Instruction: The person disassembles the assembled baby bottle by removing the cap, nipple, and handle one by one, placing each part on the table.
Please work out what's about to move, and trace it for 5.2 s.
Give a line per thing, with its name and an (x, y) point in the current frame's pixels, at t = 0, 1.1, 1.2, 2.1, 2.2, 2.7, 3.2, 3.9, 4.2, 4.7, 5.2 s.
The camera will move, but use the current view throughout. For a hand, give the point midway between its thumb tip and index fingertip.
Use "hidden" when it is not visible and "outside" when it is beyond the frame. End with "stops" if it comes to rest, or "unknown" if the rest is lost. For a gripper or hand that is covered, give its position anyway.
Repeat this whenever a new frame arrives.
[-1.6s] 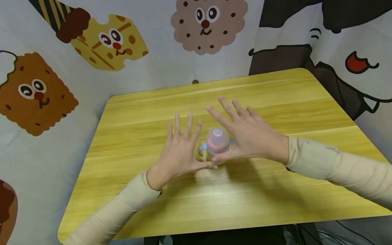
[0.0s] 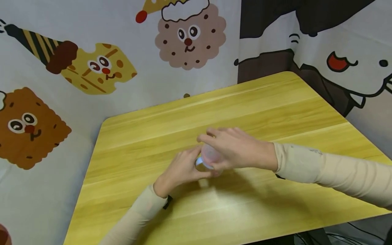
clear baby bottle with blue handles: (207, 164) (198, 142) (198, 141) (197, 138) (196, 137) (197, 136) (199, 134) (196, 134) (195, 133) (194, 133) (192, 134)
clear dome cap: (211, 152) (218, 123) (218, 122) (215, 114) (215, 113) (215, 110) (217, 107) (247, 75) (255, 68) (264, 75) (263, 95)
pink nipple ring with straw: (210, 158) (209, 133) (209, 132) (207, 128) (206, 128) (206, 126) (208, 123) (204, 120) (203, 119) (201, 118) (199, 118)
left hand: (215, 161) (205, 140) (204, 139) (204, 135) (204, 136) (204, 134) (204, 133) (201, 130) (200, 130) (199, 128) (197, 128)
right hand: (205, 153) (214, 130) (214, 130) (210, 122) (210, 122) (210, 119) (212, 114) (240, 84) (251, 72) (262, 72) (262, 90)

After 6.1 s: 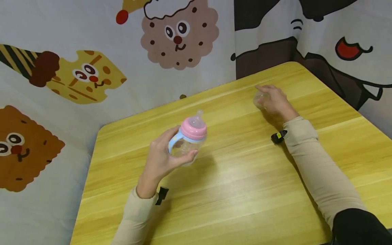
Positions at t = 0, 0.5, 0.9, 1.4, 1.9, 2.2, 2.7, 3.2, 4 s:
clear baby bottle with blue handles: (186, 145) (185, 146) (187, 146) (195, 158) (196, 160) (194, 161) stops
pink nipple ring with straw: (194, 127) (193, 128) (196, 129) (209, 140) (210, 143) (210, 144) (211, 146) stops
left hand: (192, 140) (191, 140) (192, 141) (204, 150) (206, 155) (206, 158) (206, 158) (204, 158) (203, 159)
right hand: (259, 91) (256, 77) (244, 73) (203, 129) (209, 149) (210, 150) (210, 151) (206, 152) (205, 154)

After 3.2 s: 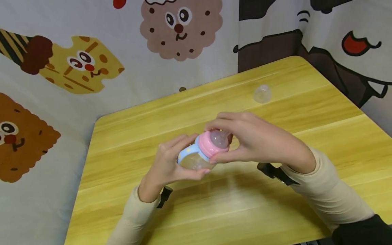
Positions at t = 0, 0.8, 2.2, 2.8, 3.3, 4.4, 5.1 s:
pink nipple ring with straw: (214, 143) (214, 144) (213, 150) (215, 149) (219, 149) (215, 149) (214, 148)
right hand: (208, 149) (208, 151) (207, 162) (206, 150) (215, 153) (211, 158) (214, 143)

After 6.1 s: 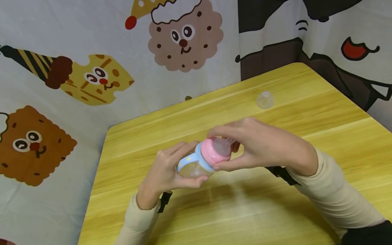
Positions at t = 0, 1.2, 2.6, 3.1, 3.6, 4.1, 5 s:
clear baby bottle with blue handles: (195, 165) (195, 166) (195, 164) (195, 163) (198, 161) (199, 160) (201, 158)
pink nipple ring with straw: (216, 151) (216, 153) (222, 140) (225, 139) (225, 138) (224, 134) (231, 116)
right hand: (213, 157) (217, 160) (226, 145) (227, 143) (228, 142) (227, 138) (235, 117)

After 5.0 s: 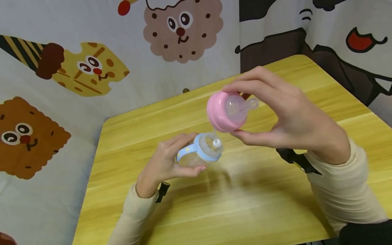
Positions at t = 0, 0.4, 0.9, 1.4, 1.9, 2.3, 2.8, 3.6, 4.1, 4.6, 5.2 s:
clear baby bottle with blue handles: (197, 154) (198, 154) (200, 155) (201, 155) (201, 155) (199, 155) (196, 153) (193, 150) (192, 148) (189, 147) (183, 147)
pink nipple ring with straw: (228, 111) (231, 104) (230, 104) (230, 96) (235, 91) (239, 99) (250, 96) (259, 100) (262, 109) (261, 109) (244, 106)
left hand: (203, 152) (204, 153) (205, 154) (206, 154) (206, 154) (204, 154) (201, 152) (198, 149) (196, 148) (194, 147) (187, 148)
right hand: (232, 112) (234, 106) (232, 104) (233, 97) (237, 93) (243, 101) (252, 99) (260, 103) (264, 111) (263, 110) (246, 109)

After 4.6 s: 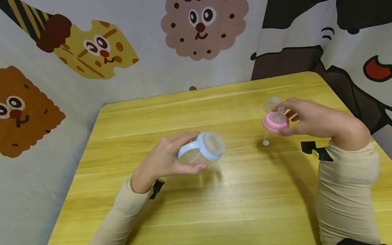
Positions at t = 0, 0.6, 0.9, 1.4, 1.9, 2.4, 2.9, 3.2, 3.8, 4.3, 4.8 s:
clear baby bottle with blue handles: (200, 151) (194, 151) (191, 151) (191, 152) (191, 151) (193, 151) (197, 152) (198, 154) (199, 153) (198, 150) (191, 146)
pink nipple ring with straw: (276, 121) (257, 115) (253, 111) (250, 111) stops
left hand: (204, 152) (199, 152) (197, 152) (196, 154) (195, 154) (198, 153) (201, 154) (203, 156) (202, 155) (201, 153) (195, 149)
right hand: (278, 122) (259, 118) (256, 113) (255, 113) (254, 113) (253, 112) (254, 110) (254, 110) (253, 108) (252, 110) (253, 114)

